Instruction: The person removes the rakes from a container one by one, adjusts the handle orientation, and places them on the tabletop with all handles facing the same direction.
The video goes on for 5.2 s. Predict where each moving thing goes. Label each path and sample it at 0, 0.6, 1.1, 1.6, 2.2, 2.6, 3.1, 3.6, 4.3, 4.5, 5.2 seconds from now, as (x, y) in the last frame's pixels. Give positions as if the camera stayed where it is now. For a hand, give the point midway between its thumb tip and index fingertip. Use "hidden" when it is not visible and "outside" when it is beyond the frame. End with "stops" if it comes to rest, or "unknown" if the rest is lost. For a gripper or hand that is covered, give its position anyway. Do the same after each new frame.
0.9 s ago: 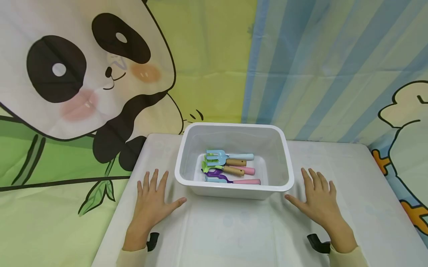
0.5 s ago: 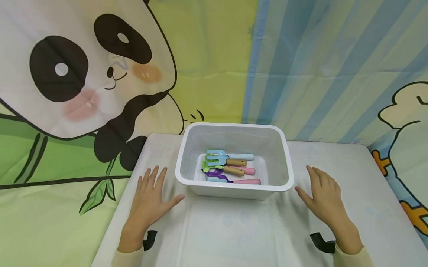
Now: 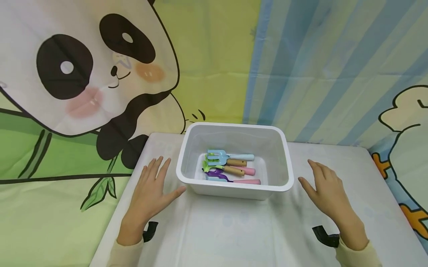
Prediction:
green rake with wooden handle: (223, 168) (223, 168) (223, 168) (223, 168) (223, 168) (223, 168) (223, 168) (221, 171) (219, 171) (220, 169) (230, 156)
left hand: (174, 175) (188, 164) (200, 159) (206, 162) (209, 165) stops
right hand: (305, 172) (300, 156) (283, 137) (250, 132) (230, 148) (226, 161) (225, 171) (225, 177) (219, 174) (220, 172) (229, 159)

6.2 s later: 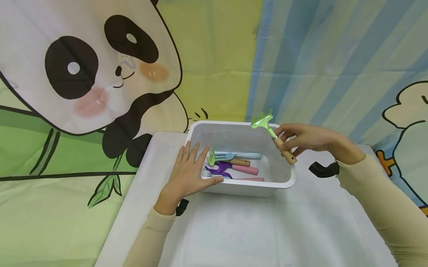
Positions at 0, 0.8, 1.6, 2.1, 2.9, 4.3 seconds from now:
green rake with wooden handle: (275, 138) (307, 146) (303, 158) stops
right hand: (276, 144) (307, 150) (302, 161) (300, 163) (301, 164) (281, 132)

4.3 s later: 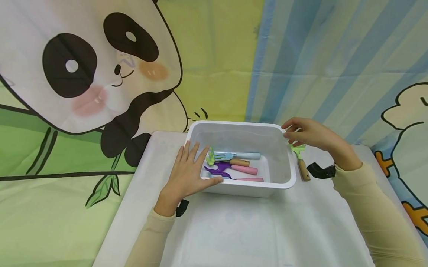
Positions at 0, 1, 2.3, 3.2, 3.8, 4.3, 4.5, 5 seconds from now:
light blue garden fork: (235, 155) (235, 155) (236, 156) (239, 157) (241, 155) (242, 151) (245, 146) (265, 140)
right hand: (282, 132) (240, 147) (241, 159) (243, 161) (244, 159) (245, 157) (247, 152) (268, 148)

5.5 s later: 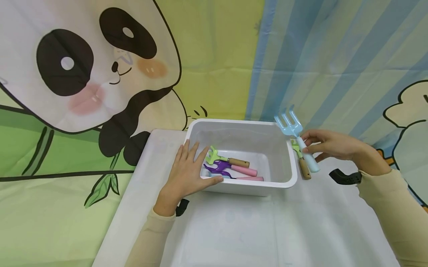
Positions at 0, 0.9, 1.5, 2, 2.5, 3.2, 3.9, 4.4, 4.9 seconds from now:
light blue garden fork: (300, 142) (326, 161) (323, 167) (322, 164) stops
right hand: (301, 147) (325, 167) (323, 173) (324, 172) (322, 157) (295, 137) (251, 136) (231, 143) (228, 152)

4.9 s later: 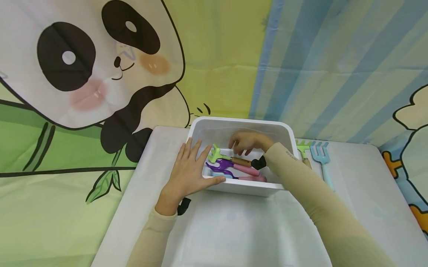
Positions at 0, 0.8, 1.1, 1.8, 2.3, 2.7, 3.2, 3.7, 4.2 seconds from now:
green rake with wooden handle: (231, 159) (232, 159) (233, 159) (235, 158) (239, 156) (250, 148) (268, 135) (298, 136) (323, 141)
right hand: (231, 151) (233, 161) (234, 162) (237, 160) (242, 159) (253, 151) (268, 138) (298, 139) (323, 145)

